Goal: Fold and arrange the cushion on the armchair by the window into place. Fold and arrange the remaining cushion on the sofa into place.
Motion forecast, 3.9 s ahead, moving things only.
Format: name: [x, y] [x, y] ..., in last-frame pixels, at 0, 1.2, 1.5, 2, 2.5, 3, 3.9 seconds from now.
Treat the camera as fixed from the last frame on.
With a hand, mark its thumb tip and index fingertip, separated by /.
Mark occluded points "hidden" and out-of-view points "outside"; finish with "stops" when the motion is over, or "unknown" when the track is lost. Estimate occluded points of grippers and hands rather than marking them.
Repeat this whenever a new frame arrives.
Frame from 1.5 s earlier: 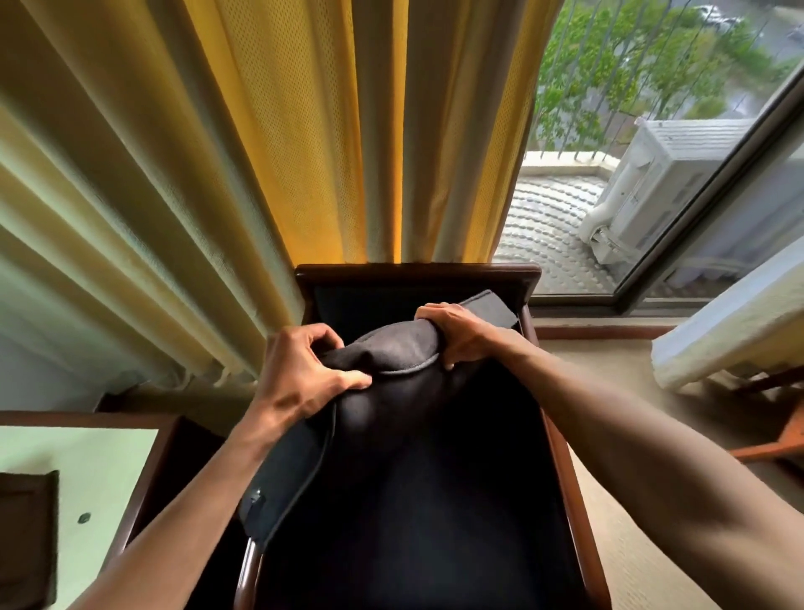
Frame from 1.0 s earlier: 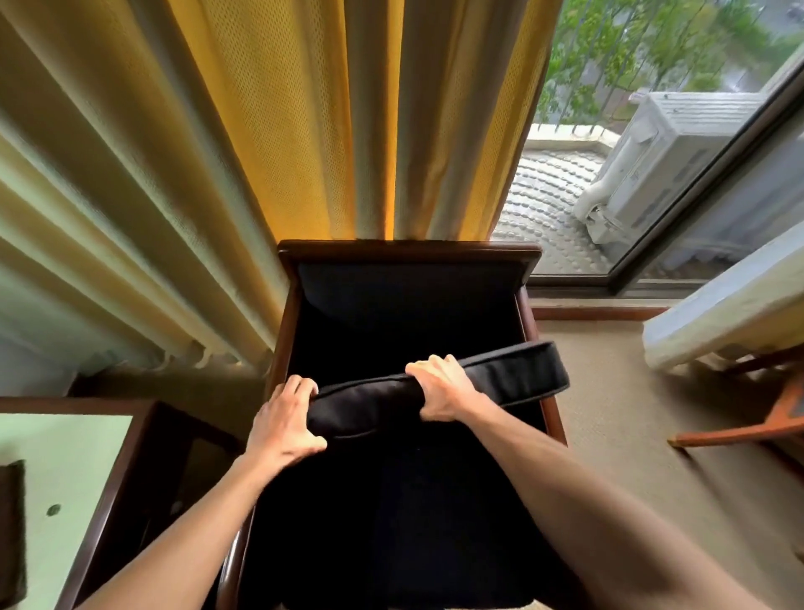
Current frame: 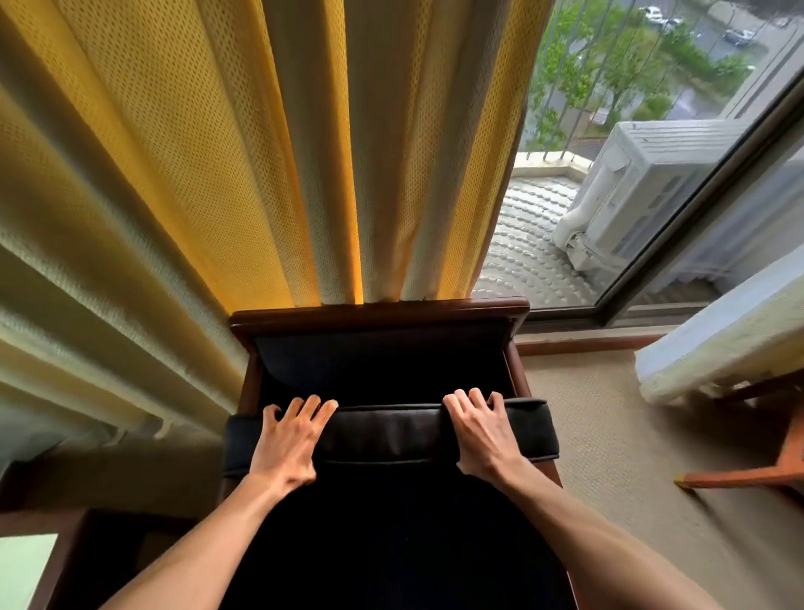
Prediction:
black cushion with piped edges: [392, 440] [385, 367] [389, 377] [387, 375] [385, 369] [381, 387] hidden
left hand: [301, 484]/[326, 414] [315, 409]/[321, 331] [316, 406]/[322, 354] [318, 407]/[319, 334] [323, 406]/[323, 337] [322, 376]/[301, 333] unknown
right hand: [469, 473]/[455, 418] [459, 402]/[451, 322] [473, 392]/[461, 341] [463, 393]/[458, 328] [457, 392]/[453, 330] [419, 353]/[419, 310] unknown

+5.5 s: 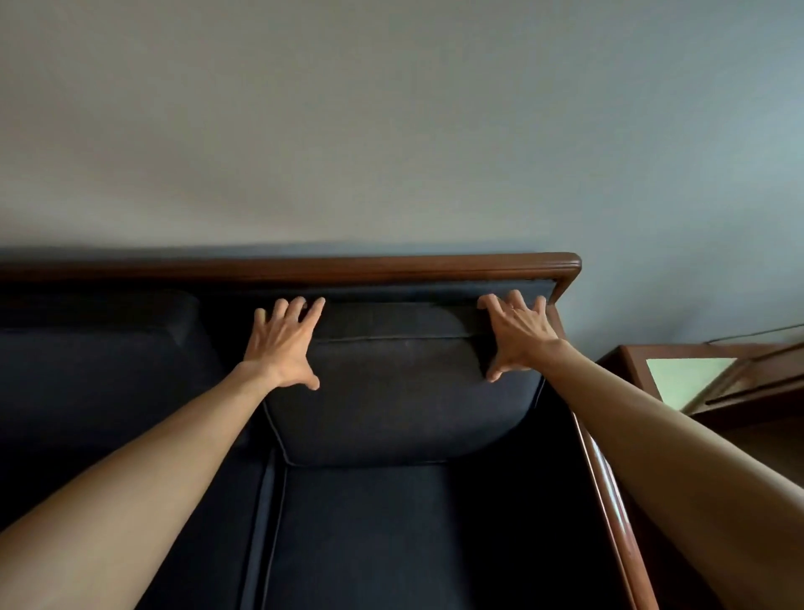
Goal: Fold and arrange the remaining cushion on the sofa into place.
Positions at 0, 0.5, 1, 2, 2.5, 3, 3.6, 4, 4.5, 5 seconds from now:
dark gray back cushion: [402, 381] [406, 384] [408, 366] [409, 364] [409, 367] [410, 373] [405, 366] [409, 363] stops
left hand: [321, 392]/[319, 299] [315, 417]/[312, 340] [327, 371]/[328, 291] [331, 370]/[331, 291] [341, 379]/[335, 291] [315, 384]/[332, 305] [314, 358]/[336, 291] [318, 358]/[311, 294] [315, 341]/[303, 292] [64, 329]/[64, 301]
right hand: [488, 385]/[482, 304] [501, 405]/[503, 334] [496, 370]/[494, 289] [503, 366]/[499, 284] [484, 375]/[487, 284] [497, 377]/[485, 313] [496, 355]/[479, 296] [487, 355]/[494, 289] [443, 341]/[450, 289] [159, 329]/[168, 310]

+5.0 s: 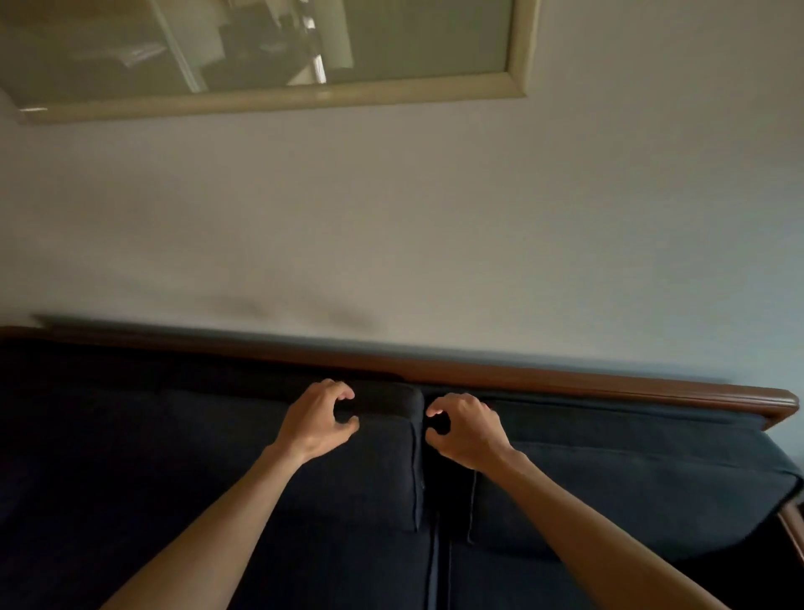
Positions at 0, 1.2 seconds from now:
dark gray back cushion: [289, 453] [329, 441]
left hand: [359, 418]/[355, 394] [223, 426]/[247, 368]
right hand: [430, 429]/[427, 411] [370, 451]/[382, 390]

